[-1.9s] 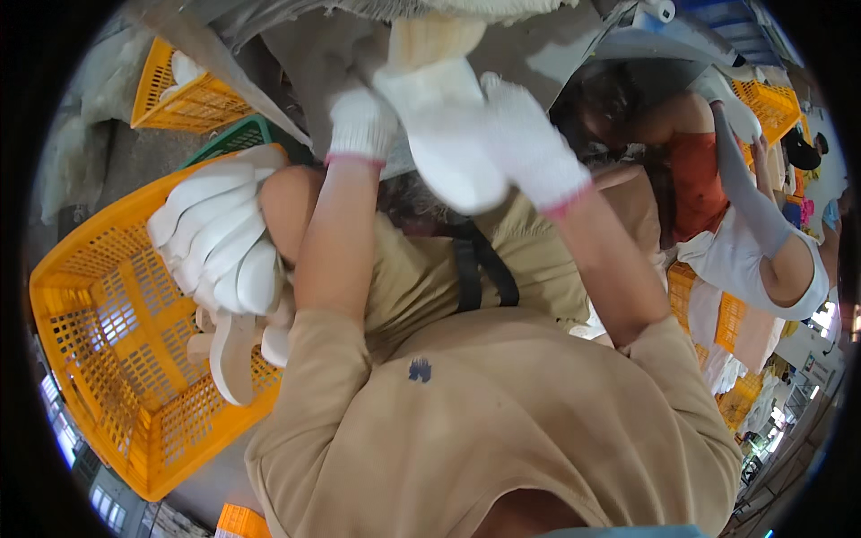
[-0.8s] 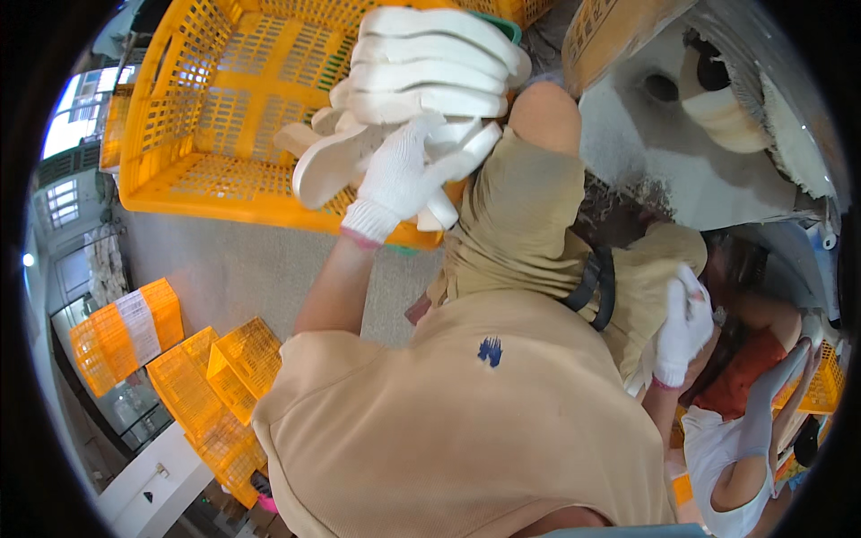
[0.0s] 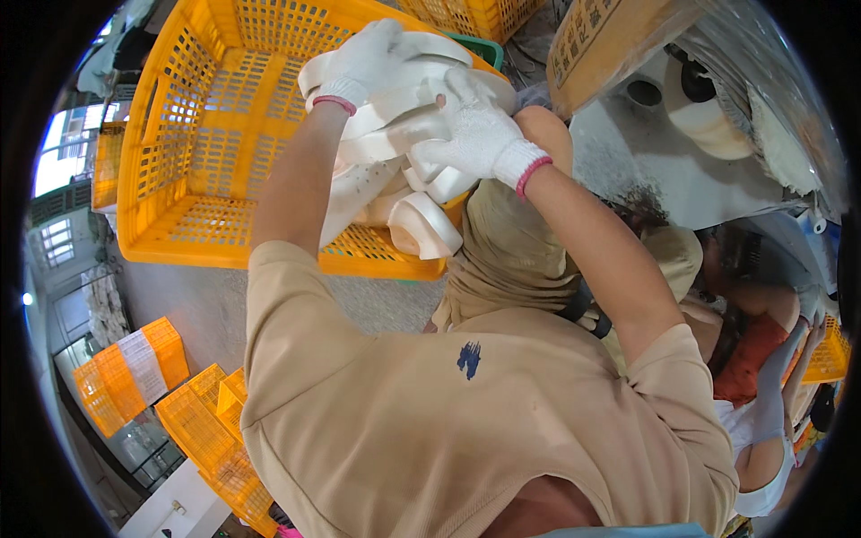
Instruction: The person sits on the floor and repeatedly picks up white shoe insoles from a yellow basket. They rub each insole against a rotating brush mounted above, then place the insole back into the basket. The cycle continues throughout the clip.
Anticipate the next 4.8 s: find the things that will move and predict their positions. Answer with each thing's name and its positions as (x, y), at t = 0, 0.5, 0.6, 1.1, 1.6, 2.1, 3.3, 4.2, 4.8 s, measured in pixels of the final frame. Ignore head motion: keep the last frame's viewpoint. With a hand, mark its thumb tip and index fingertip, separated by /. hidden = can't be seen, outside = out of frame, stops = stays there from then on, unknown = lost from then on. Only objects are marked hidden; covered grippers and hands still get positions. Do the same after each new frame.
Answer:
white foam clog: (390, 54) (334, 44) (280, 55) (638, 277) (734, 243) (666, 159) (723, 191) (662, 194) (666, 172)
white foam clog: (401, 81) (366, 90) (348, 88) (365, 105) stops
left hand: (419, 49)/(393, 38) (329, 45)/(308, 30) (266, 61)/(248, 38) (622, 235)/(621, 163) (723, 180)/(728, 179) (628, 141)/(619, 113) (719, 176)/(715, 185) (649, 108)/(676, 139) (652, 108)/(677, 133)
right hand: (424, 141)/(442, 93) (423, 148)/(434, 121) (407, 100)/(441, 47) (694, 293)/(696, 265) (723, 298)/(765, 289) (732, 156)/(730, 159) (701, 243)/(714, 217) (675, 161)/(658, 150) (668, 198)/(688, 187)

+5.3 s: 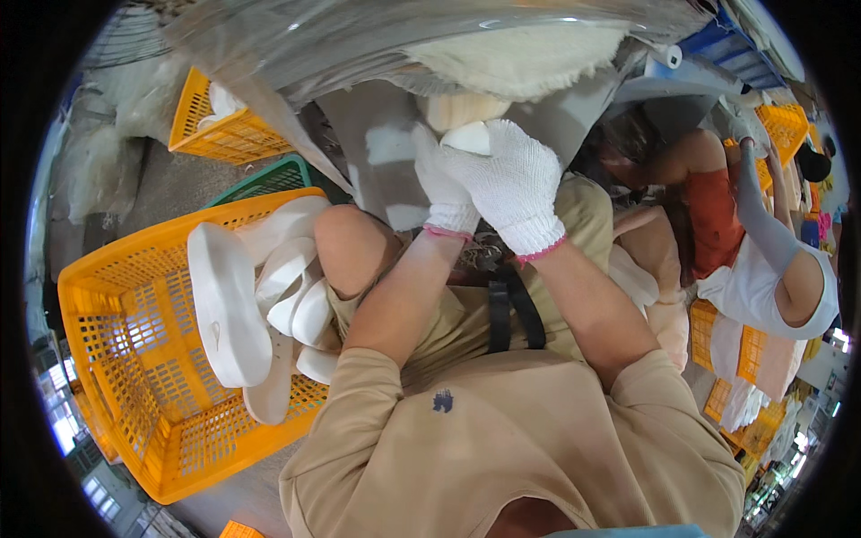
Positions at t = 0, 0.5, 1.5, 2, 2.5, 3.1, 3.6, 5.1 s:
white foam clog: (465, 140) (488, 193) (515, 221) (507, 228) (512, 231) (514, 216) (510, 229) (481, 213)
left hand: (440, 130)/(440, 121) (439, 118)/(473, 114) (490, 179)/(476, 153) (411, 142)/(446, 129) (431, 127)/(459, 120) (434, 131)/(467, 116) (417, 156)/(443, 137) (383, 137)/(404, 119)
right hand: (443, 163)/(470, 149) (492, 267)/(510, 228) (554, 283)/(559, 262) (534, 295)/(554, 262) (539, 283)/(534, 256) (524, 299)/(548, 261) (529, 311)/(562, 283) (477, 276)/(495, 199)

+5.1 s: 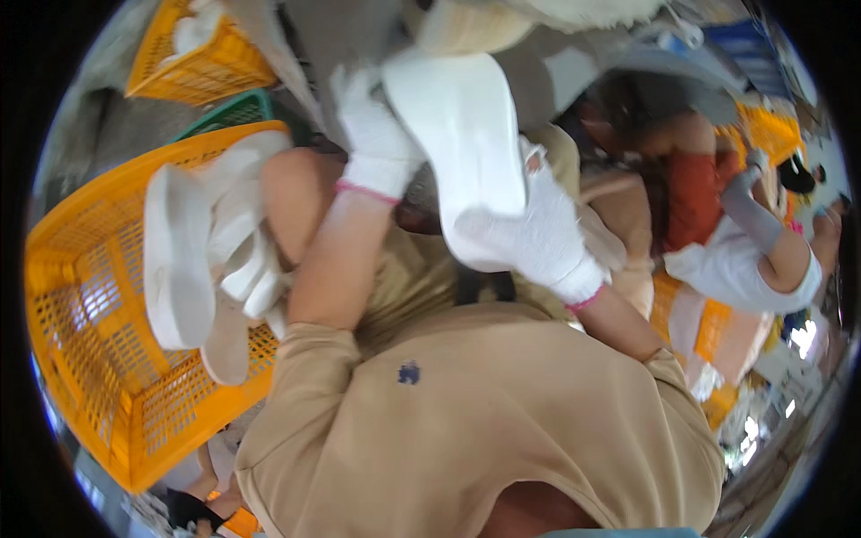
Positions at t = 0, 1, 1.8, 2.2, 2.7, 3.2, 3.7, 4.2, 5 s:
white foam clog: (464, 151) (494, 158) (485, 128) (490, 124) hidden hidden hidden hidden hidden
white foam clog: (179, 258) (179, 258) (179, 258) (179, 258) (176, 296) (219, 308) (207, 329) (220, 317) (220, 317)
white foam clog: hidden hidden hidden hidden (192, 268) (262, 351) (456, 247) (593, 155) (514, 115)
left hand: (362, 61)/(387, 45) (447, 119)/(476, 98) (420, 113)/(458, 85) (423, 75)/(483, 66) (178, 219)/(154, 214) (294, 391)/(267, 366) (234, 300)/(242, 298) (561, 91)/(555, 72) (499, 92)/(487, 80)
right hand: (456, 218)/(481, 138) (490, 207)/(536, 141) (483, 194)/(528, 137) (520, 180)/(531, 142) (615, 245)/(634, 222) (249, 377)/(206, 283) (563, 194)/(548, 162) (606, 236)/(641, 193) (535, 43)/(539, 47)

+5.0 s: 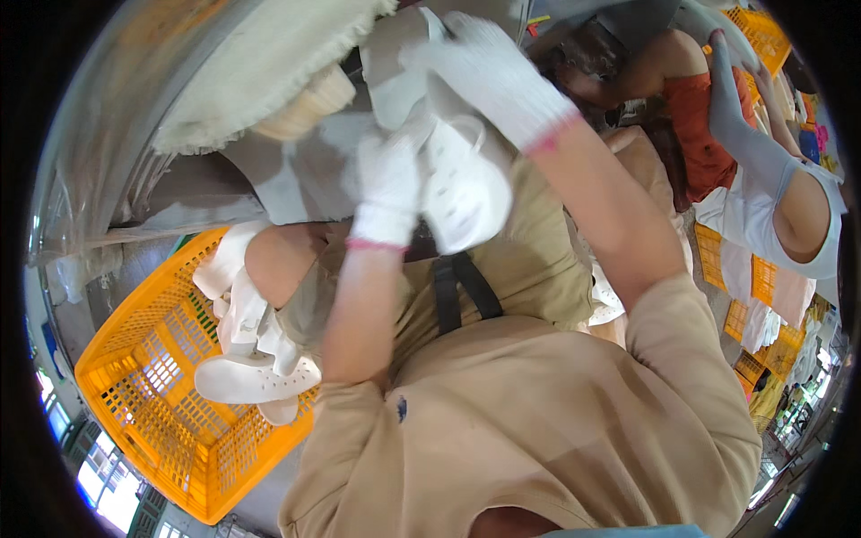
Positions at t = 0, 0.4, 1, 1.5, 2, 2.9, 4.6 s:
white foam clog: (437, 134) (429, 31) (488, 75) (439, 27) (425, 185) (347, 125) (416, 179)
left hand: (416, 116)/(407, 104) (424, 37)/(419, 42) (474, 63)/(483, 66) (388, 38)/(395, 39) (355, 138)/(418, 118) (328, 102)/(369, 85) (368, 130)/(360, 115)
right hand: (414, 55)/(436, 49) (451, 47)/(481, 22) (502, 150)/(533, 83) (440, 52)/(460, 43) (444, 233)/(428, 204) (348, 184)/(366, 148) (436, 216)/(434, 187)

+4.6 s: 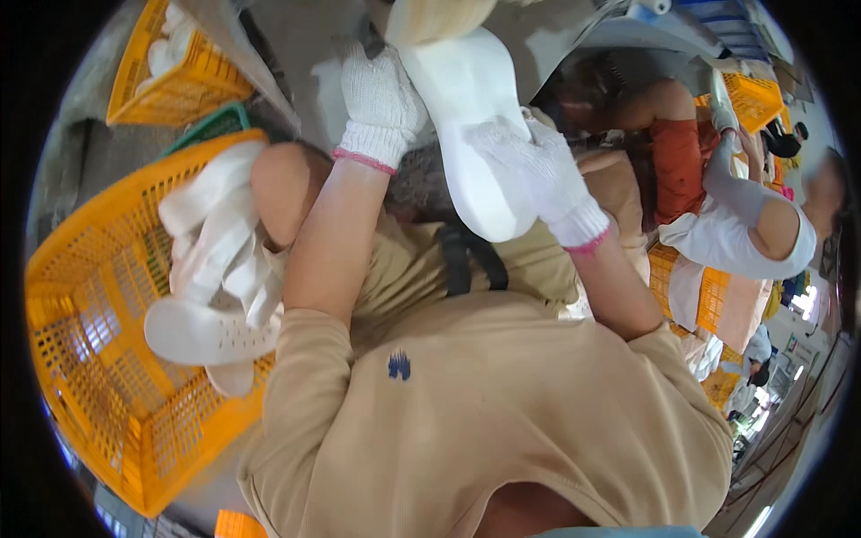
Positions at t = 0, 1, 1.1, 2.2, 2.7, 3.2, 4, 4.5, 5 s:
white foam clog: (471, 128) (440, 107) (445, 107) (415, 66) (419, 65) (435, 93) (427, 80) (423, 65) (488, 141)
left hand: (429, 75)/(417, 62) (392, 51)/(419, 51) (393, 51)/(423, 49) (361, 40)/(400, 35) (378, 55)/(403, 41) (390, 62)/(400, 68) (375, 54)/(381, 48) (382, 51)/(404, 43) (397, 45)/(428, 37)
right hand: (492, 162)/(486, 140) (442, 177)/(463, 122) (446, 193)/(468, 138) (411, 105)/(442, 67) (388, 102)/(409, 71) (428, 135)/(445, 73) (416, 120)/(427, 77) (435, 131)/(445, 108) (541, 208)/(533, 186)

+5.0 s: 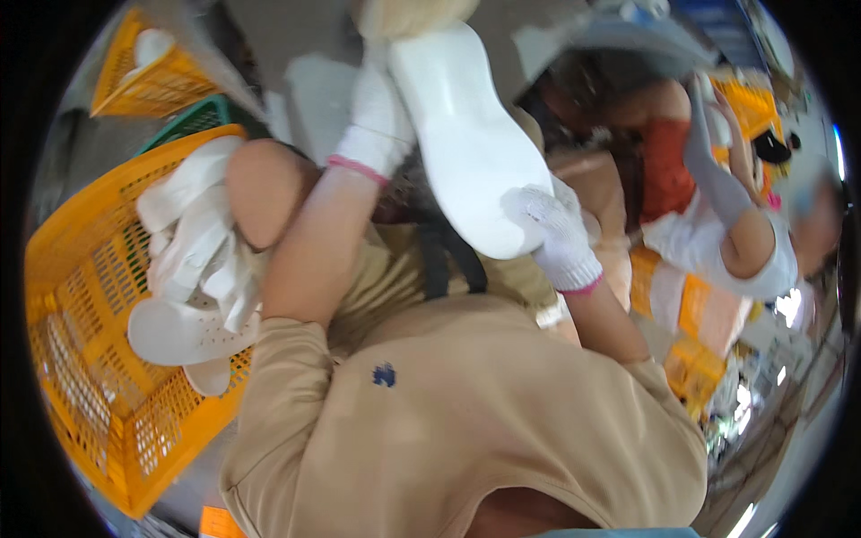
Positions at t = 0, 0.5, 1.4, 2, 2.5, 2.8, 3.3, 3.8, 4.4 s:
white foam clog: (468, 141) (585, 264) hidden hidden hidden hidden hidden hidden hidden
white foam clog: (192, 249) (192, 249) (518, 142) (448, 30) (534, 59) (448, 21) (506, 58) (402, 65) (432, 151)
left hand: (379, 41)/(413, 33) (225, 240)/(195, 207) (494, 105)/(510, 104) (400, 40)/(381, 48) (495, 29)/(492, 29) (426, 24)/(417, 30) (499, 44)/(495, 44) (358, 38)/(393, 31) (367, 35)/(429, 51)
right hand: (521, 211)/(514, 189) (591, 234)/(603, 213) (574, 230)/(589, 198) (538, 34)/(535, 32) (551, 69)/(565, 53) (516, 18)/(528, 20) (529, 128)/(536, 77) (411, 97)/(427, 77) (401, 168)/(409, 113)

